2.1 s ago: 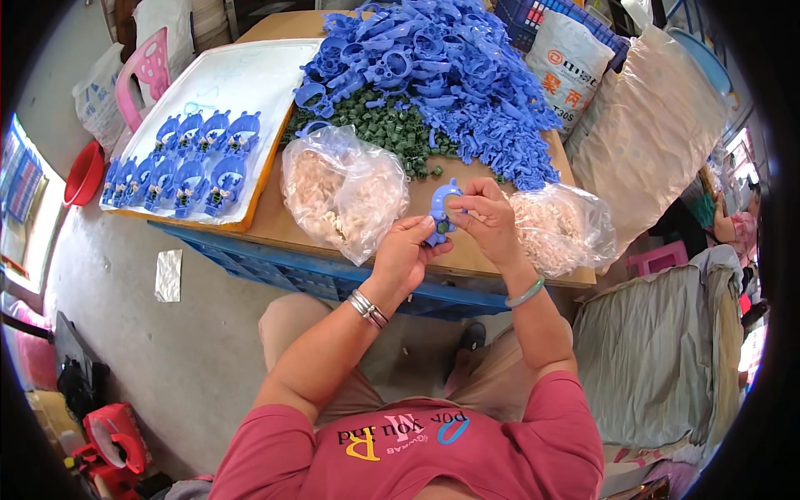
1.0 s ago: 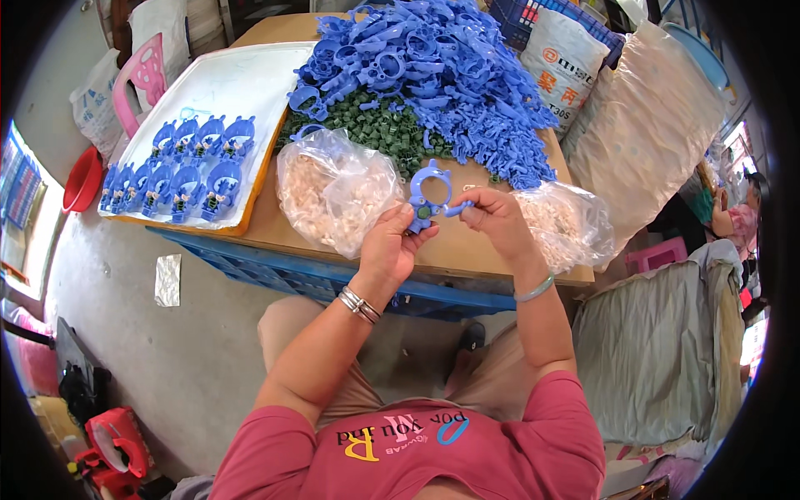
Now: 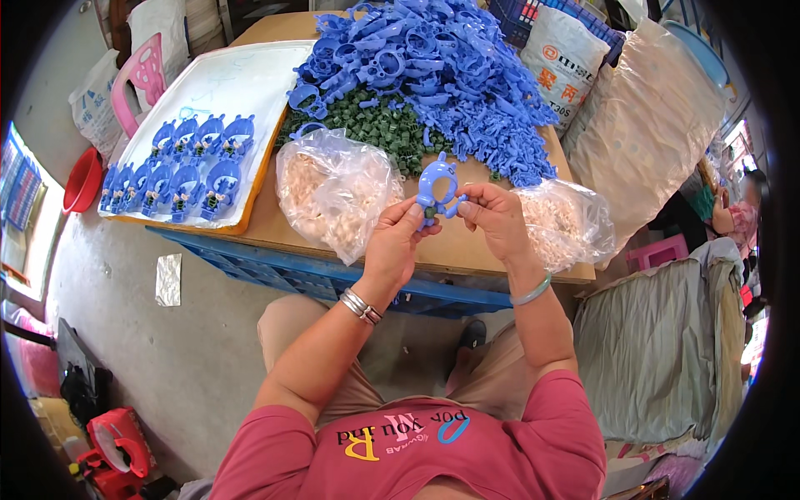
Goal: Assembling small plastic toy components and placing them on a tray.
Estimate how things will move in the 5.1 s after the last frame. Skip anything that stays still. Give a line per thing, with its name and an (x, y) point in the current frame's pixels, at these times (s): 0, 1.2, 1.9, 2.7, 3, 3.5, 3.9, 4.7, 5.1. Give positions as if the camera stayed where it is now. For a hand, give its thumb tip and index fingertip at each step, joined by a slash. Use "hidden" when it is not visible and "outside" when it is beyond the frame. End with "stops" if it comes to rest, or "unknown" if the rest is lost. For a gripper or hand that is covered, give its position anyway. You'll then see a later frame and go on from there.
blue rabbit-shaped toy shell: (434, 196) (433, 203) (427, 204) (448, 221) (449, 219) (451, 228) (451, 234) (455, 209) (235, 150)
small blue toy limb piece: hidden hidden (466, 146) (458, 234) (460, 225) (461, 227) (462, 230) hidden hidden
left hand: (417, 209)/(426, 196) (412, 210)/(417, 208) (410, 209)/(413, 208) (433, 224)/(442, 225) (436, 225)/(444, 219) (438, 230)/(447, 228) (438, 234)/(445, 238) (421, 216)/(442, 211) (218, 178)/(225, 162)
right hand: (461, 205)/(456, 196) (469, 155)/(466, 150) (474, 141)/(470, 141) (466, 233)/(462, 223) (466, 229)/(463, 218) (465, 233)/(464, 220) (462, 235)/(463, 222) (505, 199)/(500, 195) (506, 201)/(500, 196)

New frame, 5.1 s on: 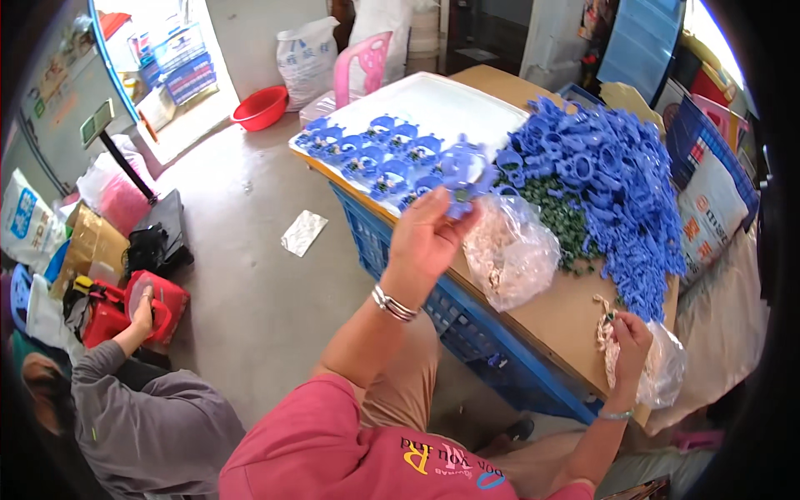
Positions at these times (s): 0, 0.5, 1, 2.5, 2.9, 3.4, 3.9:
blue rabbit-shaped toy shell: (464, 179) (356, 99) (360, 118) stops
blue rabbit-shaped toy shell: hidden hidden hidden hidden (575, 173) (605, 296) (576, 344)
left hand: (444, 191)/(452, 182) (354, 106)/(348, 106) (357, 125)/(353, 124) (563, 367)/(565, 365) (568, 346)/(569, 343) (564, 296)/(569, 313) (565, 311)/(578, 346)
right hand: (618, 322)/(616, 317) (605, 337)/(604, 336) (599, 338)/(599, 337) (581, 211)/(583, 204) (579, 186)/(583, 177) (611, 316)/(602, 315) (588, 351)/(568, 348)

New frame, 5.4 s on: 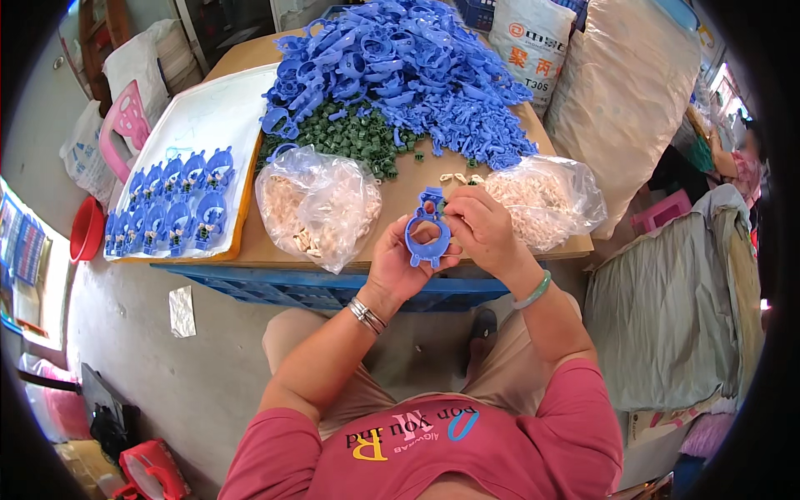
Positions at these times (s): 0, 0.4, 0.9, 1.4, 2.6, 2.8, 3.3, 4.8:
blue rabbit-shaped toy shell: (428, 227) (427, 237) (417, 240) (414, 243) (425, 197) (423, 195) (424, 194) (449, 221)
small dark green plastic insert: hidden (439, 215) (433, 224) (434, 235) hidden hidden hidden (448, 245)
left hand: (403, 215)/(438, 217) (402, 212)/(436, 216) (399, 207)/(426, 227) (392, 203)/(432, 234) (409, 214)/(424, 206) (406, 214)/(427, 207) (409, 210)/(424, 205) (428, 232)/(451, 219)
right hand: (451, 217)/(452, 210) (450, 226)/(446, 220) (445, 236)/(442, 226) (449, 245)/(436, 217) (323, 238)/(321, 237) (317, 220)/(322, 220) (316, 210)/(320, 207) (457, 238)/(453, 230)

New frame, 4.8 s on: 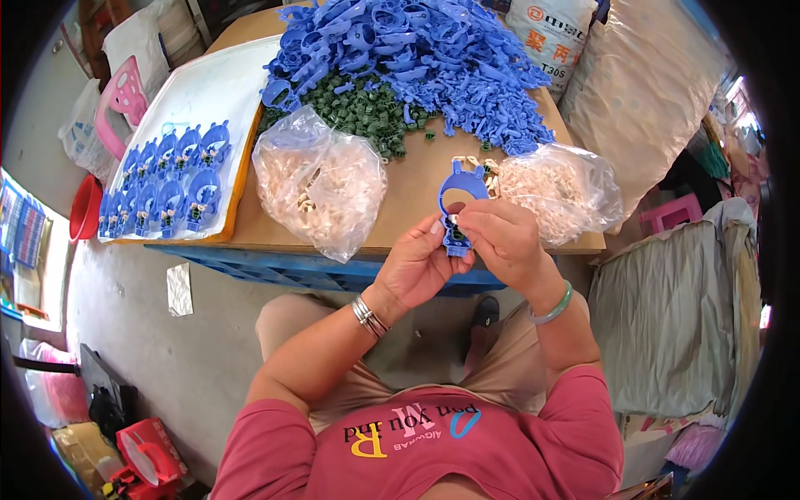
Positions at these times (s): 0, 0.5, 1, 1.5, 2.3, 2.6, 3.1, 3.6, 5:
small beige toy arm piece: (452, 220) (453, 225) (455, 231) (456, 234) (455, 234) (442, 227) (435, 223) stops
right hand: (469, 228)/(466, 219) (476, 245)/(468, 235) (472, 242)/(465, 226) (469, 242)/(469, 231) (475, 244)/(472, 231) (486, 222)/(484, 214) (560, 182)/(561, 180) (554, 172)/(563, 173) (568, 179)/(565, 177)

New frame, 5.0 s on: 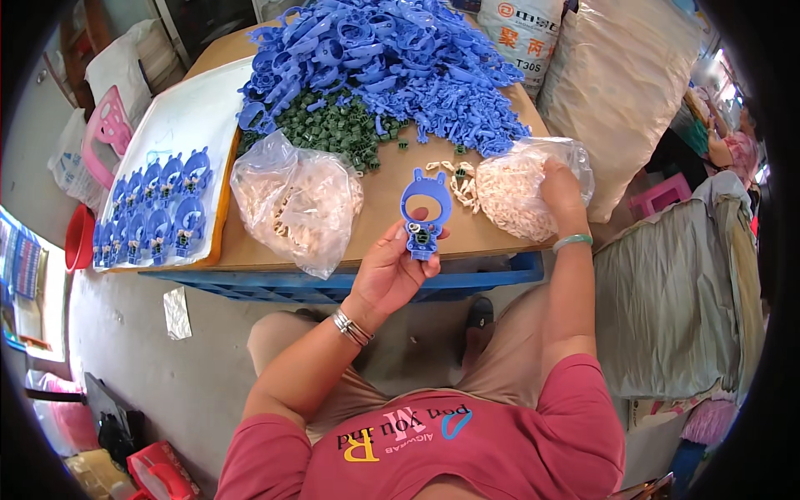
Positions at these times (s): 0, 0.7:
right hand: (549, 174)/(546, 171) (494, 189)/(482, 174)

